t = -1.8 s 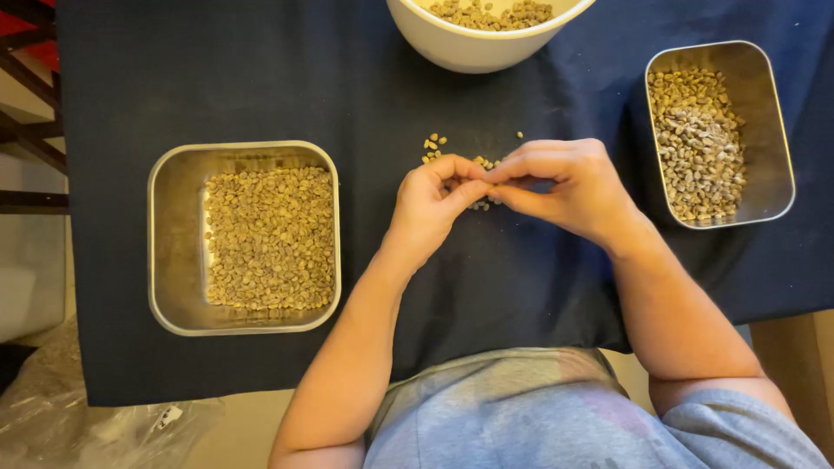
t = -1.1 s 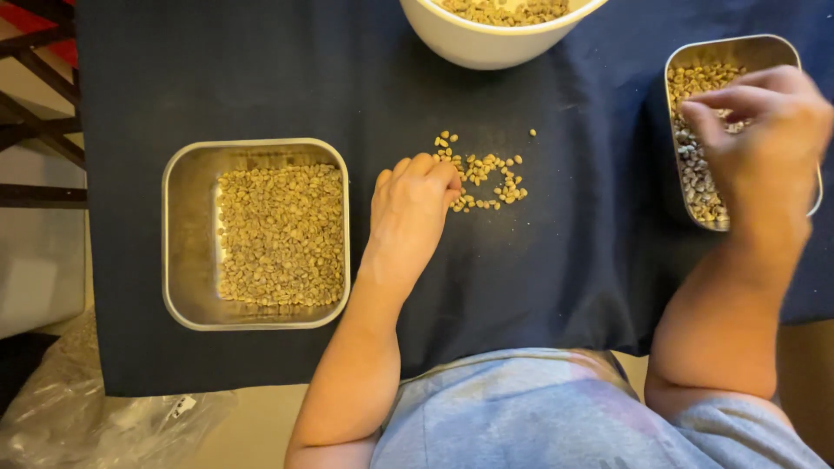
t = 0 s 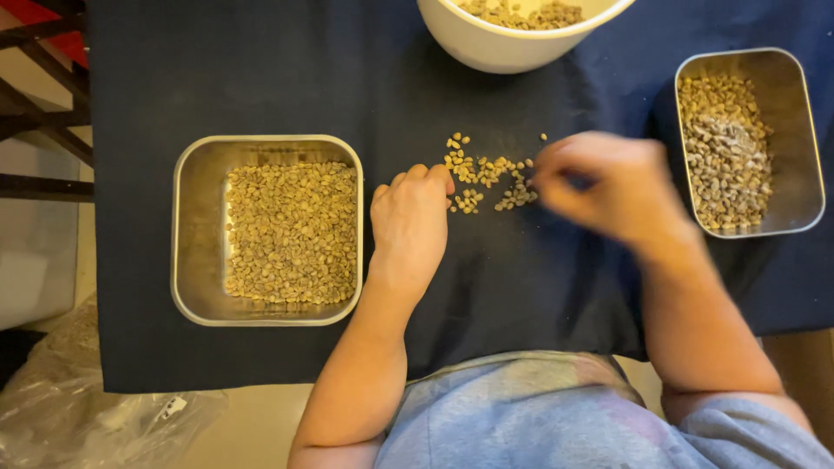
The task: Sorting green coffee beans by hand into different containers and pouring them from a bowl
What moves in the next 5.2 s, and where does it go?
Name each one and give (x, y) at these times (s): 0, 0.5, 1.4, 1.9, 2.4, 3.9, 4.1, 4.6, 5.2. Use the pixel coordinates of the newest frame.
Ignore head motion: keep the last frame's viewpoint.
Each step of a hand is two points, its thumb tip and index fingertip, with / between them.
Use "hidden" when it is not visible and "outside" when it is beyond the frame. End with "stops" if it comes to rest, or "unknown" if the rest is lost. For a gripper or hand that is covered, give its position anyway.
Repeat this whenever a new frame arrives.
left hand: (448, 198)/(444, 195) (446, 200)/(452, 206) (496, 183)/(494, 175) (500, 214)/(499, 210) (478, 188)/(484, 182) (503, 198)/(518, 184) (501, 199)/(511, 193) (506, 199)/(499, 203) (524, 181)/(517, 178)
right hand: (542, 182)/(544, 185) (685, 107)/(702, 90) (544, 170)/(544, 153) (683, 119)/(679, 120) (526, 214)/(532, 209) (522, 192)/(525, 186) (532, 185)/(541, 180) (702, 115)/(693, 115) (553, 178)/(547, 159)

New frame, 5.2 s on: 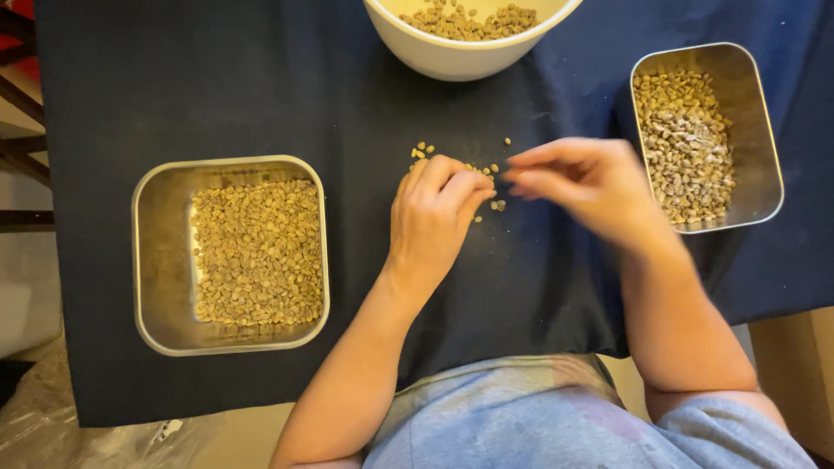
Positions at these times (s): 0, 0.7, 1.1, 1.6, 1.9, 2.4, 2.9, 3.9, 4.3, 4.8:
small pile of green coffee beans: (474, 177) (474, 177) (474, 177) (474, 177) (474, 177) (474, 177) (474, 177) (482, 190) (474, 194) (462, 211)
left hand: (490, 188)/(482, 185) (432, 190)/(428, 178) (433, 204)/(427, 195) (429, 196)/(424, 187) (415, 191)/(412, 181) (412, 189)/(409, 179) (426, 176)/(427, 165) (452, 180)/(460, 167) (456, 202)/(469, 174) (429, 183)/(453, 152)
right hand: (518, 183)/(511, 164) (695, 107)/(703, 92) (546, 152)/(546, 145) (468, 183)/(464, 177) (471, 183)/(478, 184) (465, 187)/(470, 189) (471, 194)/(485, 189) (668, 115)/(677, 108) (507, 167)/(496, 146) (469, 188)/(461, 180)

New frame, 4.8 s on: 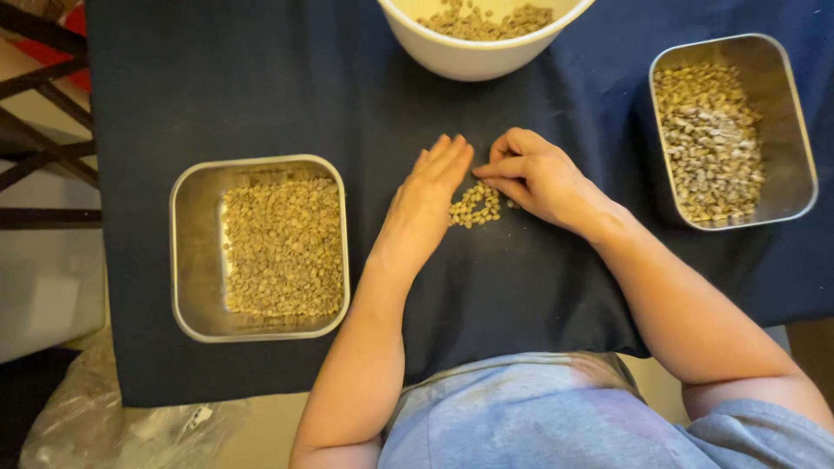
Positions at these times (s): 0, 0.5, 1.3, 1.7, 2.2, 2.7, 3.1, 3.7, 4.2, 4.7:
small pile of green coffee beans: (477, 205) (465, 208) (446, 214) (448, 214) (453, 212) (495, 209) stops
left hand: (447, 179)/(471, 148) (448, 190)/(470, 145) (418, 205)/(431, 205) (419, 203)/(428, 210) (436, 218)/(428, 221) (472, 192)/(462, 185) (496, 198)/(480, 191) (467, 214)/(471, 219) (476, 202)/(475, 216) (484, 209)/(469, 207)
right hand: (486, 184)/(479, 176) (486, 219)/(480, 201) (454, 220)/(459, 219) (457, 218)/(466, 218) (469, 226)/(479, 217) (500, 185)/(504, 180) (497, 202)/(502, 190) (688, 106)/(706, 92) (548, 170)/(548, 162) (503, 206)/(502, 197)

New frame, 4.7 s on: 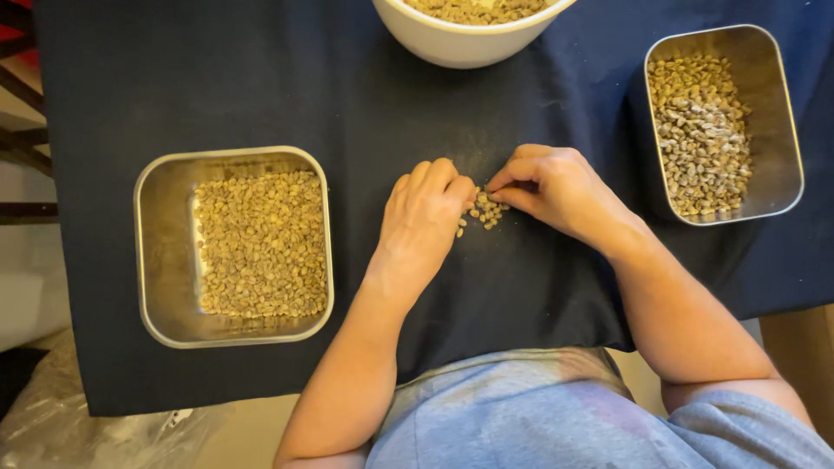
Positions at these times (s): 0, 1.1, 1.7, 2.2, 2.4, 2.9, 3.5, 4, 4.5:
small pile of green coffee beans: (485, 208) (495, 208) (495, 208) (489, 206) (484, 207) (461, 203) (455, 203) (475, 208) (470, 210)
left hand: (476, 204)/(460, 202) (488, 178)/(480, 184) (483, 209)/(473, 217) (454, 216)/(459, 223) (470, 211)/(460, 213) (444, 194)/(444, 196) (435, 195)/(432, 191) (448, 207)/(447, 198) (446, 194)/(450, 191)
right hand: (495, 201)/(494, 192) (493, 187)/(495, 180) (702, 111)/(699, 104) (528, 208)/(528, 202) (520, 214)/(521, 204) (481, 225)/(487, 220) (487, 234)/(492, 228) (491, 195)/(490, 188) (478, 204)/(477, 196)

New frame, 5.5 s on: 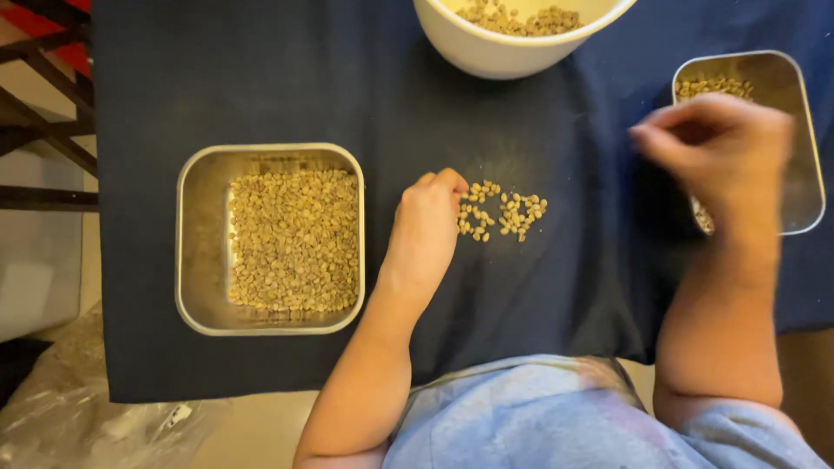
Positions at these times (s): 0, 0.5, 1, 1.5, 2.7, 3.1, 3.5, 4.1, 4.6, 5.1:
left hand: (450, 194)/(463, 191) (434, 188)/(435, 176) (468, 195)/(465, 194) (467, 182)/(466, 179) (467, 198)/(463, 189) (466, 199)/(463, 189) (469, 193)/(460, 189) (474, 195)/(468, 192) (480, 185)/(471, 188) (497, 192)/(490, 178)
right hand: (636, 127)/(650, 124) (520, 173)/(514, 166) (497, 190)/(496, 179) (540, 177)/(535, 163) (548, 181)/(540, 169) (525, 183)/(519, 175) (518, 189)/(510, 180) (521, 186)/(514, 177) (512, 188)/(508, 175) (508, 197)/(513, 185)

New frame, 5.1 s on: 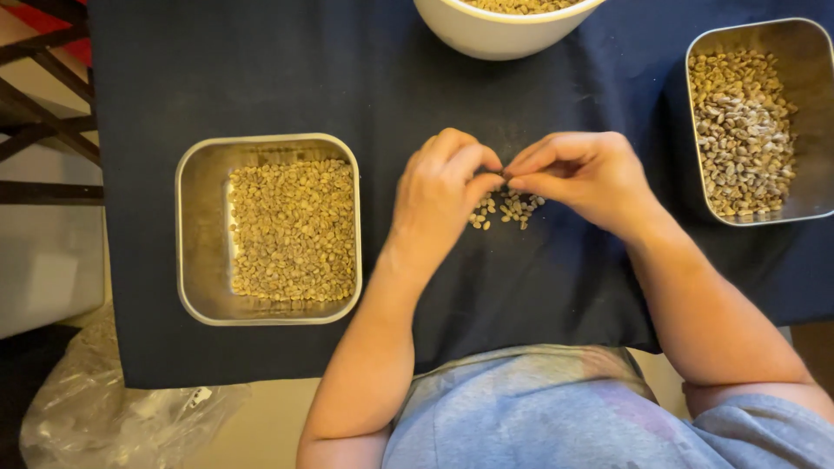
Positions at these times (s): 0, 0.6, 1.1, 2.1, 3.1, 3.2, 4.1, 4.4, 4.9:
left hand: (500, 182)/(492, 168) (462, 189)/(467, 174) (477, 176)/(469, 180) (463, 170)/(471, 159) (474, 184)/(472, 173) (472, 181)/(472, 172) (473, 216)/(465, 208) (470, 208)/(461, 205) (462, 197)/(455, 200)
right hand: (512, 187)/(516, 175) (673, 92)/(692, 80) (480, 233)/(490, 229) (656, 98)/(651, 97) (548, 181)/(546, 176) (547, 182)/(546, 177) (539, 202)/(548, 196) (535, 205)/(546, 197) (673, 111)/(662, 111)

